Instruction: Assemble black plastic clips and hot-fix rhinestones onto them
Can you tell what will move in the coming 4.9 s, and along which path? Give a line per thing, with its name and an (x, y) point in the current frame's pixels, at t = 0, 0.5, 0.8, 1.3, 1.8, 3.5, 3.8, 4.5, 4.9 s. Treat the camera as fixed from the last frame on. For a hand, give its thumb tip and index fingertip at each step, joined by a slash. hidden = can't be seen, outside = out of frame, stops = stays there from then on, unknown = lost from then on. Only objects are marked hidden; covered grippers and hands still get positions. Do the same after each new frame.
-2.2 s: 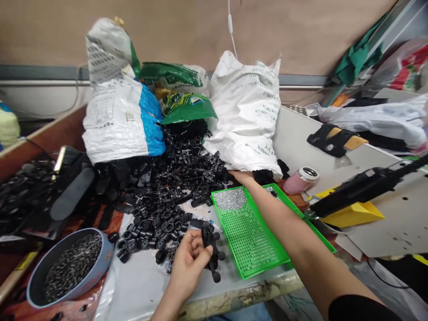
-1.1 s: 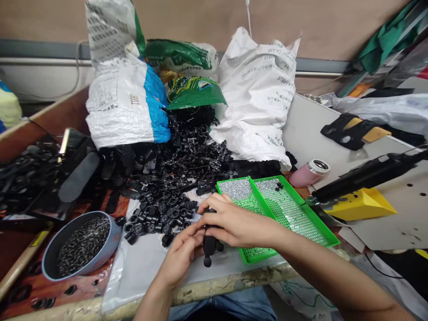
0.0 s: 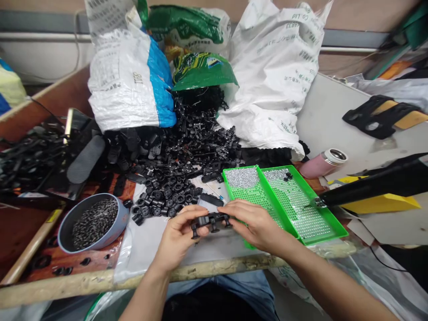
black plastic clip assembly: (211, 221) (216, 239) (219, 244) (232, 231) (233, 225) (227, 232) (232, 225) stops
black electric screwdriver: (371, 185) (371, 185) (371, 185) (404, 158) (312, 181) (269, 210) (282, 208) (316, 206) (317, 210)
flat black plastic cover plate: (211, 217) (215, 235) (218, 242) hidden hidden hidden hidden hidden hidden
left hand: (207, 228)/(205, 215) (210, 240)/(207, 235) (213, 246)/(218, 231) (239, 236)/(234, 220) (238, 228)/(234, 216) (239, 232)/(237, 229) (238, 229)/(235, 219) (236, 228)/(228, 209) (237, 227)/(229, 209)
right hand: (228, 219)/(215, 214) (230, 228)/(217, 221) (234, 232)/(224, 225) (350, 160)/(383, 154) (277, 179)/(282, 178) (228, 213)/(231, 213) unknown

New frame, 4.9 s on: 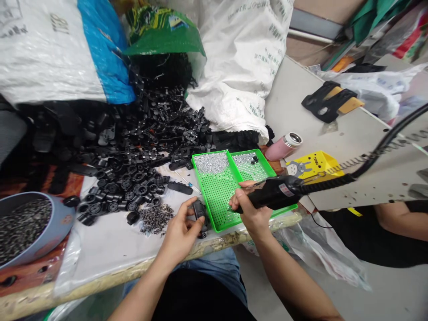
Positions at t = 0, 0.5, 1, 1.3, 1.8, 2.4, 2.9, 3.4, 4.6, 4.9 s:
black plastic clip assembly: (199, 217) (199, 215) (200, 219) (200, 221) (201, 221) (199, 223) (201, 224) (186, 223) (162, 198) (167, 200)
black electric screwdriver: (270, 194) (252, 203) (269, 207) (267, 200) (266, 204) (242, 185) (236, 185) (282, 152) (360, 142) (360, 142)
right hand: (238, 188)/(243, 185) (213, 206)/(219, 200) (218, 212)/(224, 203) (231, 199)/(235, 195) (229, 202)/(235, 199) (206, 186)/(213, 181) (206, 190)/(210, 187) (245, 161)/(266, 150) (172, 203)/(168, 188) (172, 207)/(175, 192)

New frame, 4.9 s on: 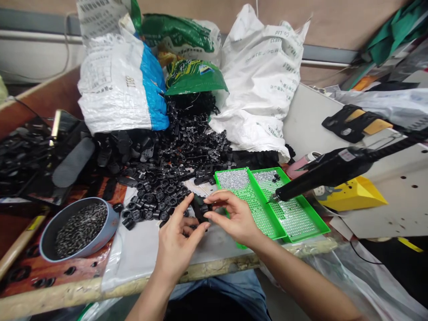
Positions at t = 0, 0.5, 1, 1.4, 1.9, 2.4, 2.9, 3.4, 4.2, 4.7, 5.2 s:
black plastic clip assembly: (199, 209) (211, 210) (214, 211) (216, 213) (216, 213) (221, 222) (222, 225) (224, 227) (222, 228) (222, 228) (218, 226)
black electric screwdriver: (324, 172) (324, 172) (324, 172) (324, 172) (324, 172) (356, 174) (338, 195) (355, 201) (269, 201) (300, 197) (306, 196)
left hand: (205, 223)/(189, 195) (213, 223)/(206, 198) (217, 223)/(209, 199) (216, 224)/(212, 200) (217, 224)/(214, 201) (229, 229)/(224, 219) (231, 228)/(223, 218) (233, 230)/(226, 219) (233, 232)/(227, 223) (229, 231)/(226, 222) (225, 230)/(221, 217)
right hand: (205, 215)/(207, 202) (213, 213)/(219, 208) (221, 218)/(220, 206) (220, 219)/(222, 209) (219, 218)/(222, 209) (316, 177)/(324, 175) (302, 186)/(306, 189) (292, 191)/(296, 187) (231, 202)/(235, 198) (247, 199)/(255, 190) (256, 197)/(261, 190)

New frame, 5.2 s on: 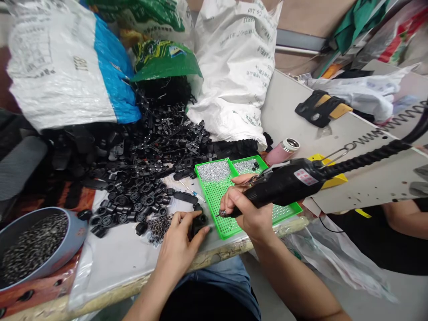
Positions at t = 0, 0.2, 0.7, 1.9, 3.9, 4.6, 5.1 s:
black electric screwdriver: (276, 186) (275, 188) (262, 198) (225, 198) (284, 174) stops
black plastic clip frame with knobs: hidden hidden hidden hidden (176, 151) (153, 218) (148, 221)
right hand: (230, 191)/(235, 183) (226, 193)/(232, 185) (213, 203)/(220, 192) (197, 203)/(203, 198) (173, 140)/(174, 145) (164, 231)/(167, 224) (180, 223)/(175, 224)

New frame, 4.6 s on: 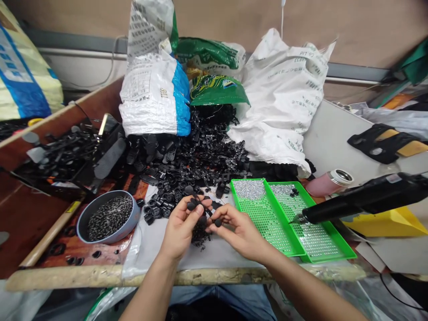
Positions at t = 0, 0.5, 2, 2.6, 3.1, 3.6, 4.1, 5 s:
black plastic clip frame with knobs: (203, 212) (195, 214) (201, 224) (200, 222) (204, 223) (204, 223) (201, 221) (215, 231)
left hand: (202, 206)/(201, 199) (200, 213)/(191, 208) (203, 221)/(198, 208) (200, 216)/(194, 209) (205, 220)/(199, 211) (204, 220)/(201, 209) (199, 212)/(197, 204) (217, 226)/(216, 214)
right hand: (211, 225)/(213, 221) (214, 226)/(208, 226) (219, 227)/(211, 230) (222, 223)/(216, 223) (223, 224)/(219, 227) (223, 227)/(218, 231) (222, 228)/(216, 227) (223, 219)/(214, 220)

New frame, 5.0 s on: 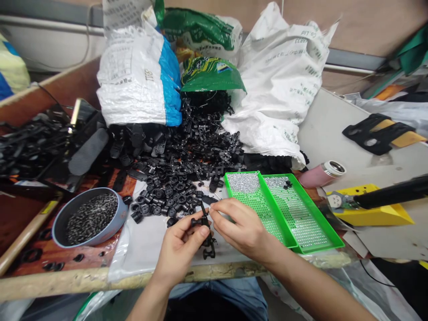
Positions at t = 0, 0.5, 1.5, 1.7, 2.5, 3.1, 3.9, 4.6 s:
black plastic clip frame with knobs: (207, 231) (207, 233) (228, 206) (207, 216) (221, 212) (222, 221) (219, 218) (218, 219)
oblong black plastic clip housing: hidden hidden (141, 172) (193, 211) (207, 228) (208, 220) (212, 214) (214, 213)
left hand: (208, 226)/(208, 212) (205, 223)/(210, 211) (148, 180)/(150, 173) (191, 210)/(196, 201) (205, 217)/(208, 203) (210, 216)/(205, 197) (214, 212)/(207, 194) (224, 220)/(219, 203)
right hand: (215, 219)/(205, 220) (218, 223)/(207, 220) (227, 206)/(221, 208) (209, 215)/(201, 216) (220, 207)/(218, 198) (214, 215)/(219, 212) (214, 212)/(219, 209) (228, 189)/(228, 186)

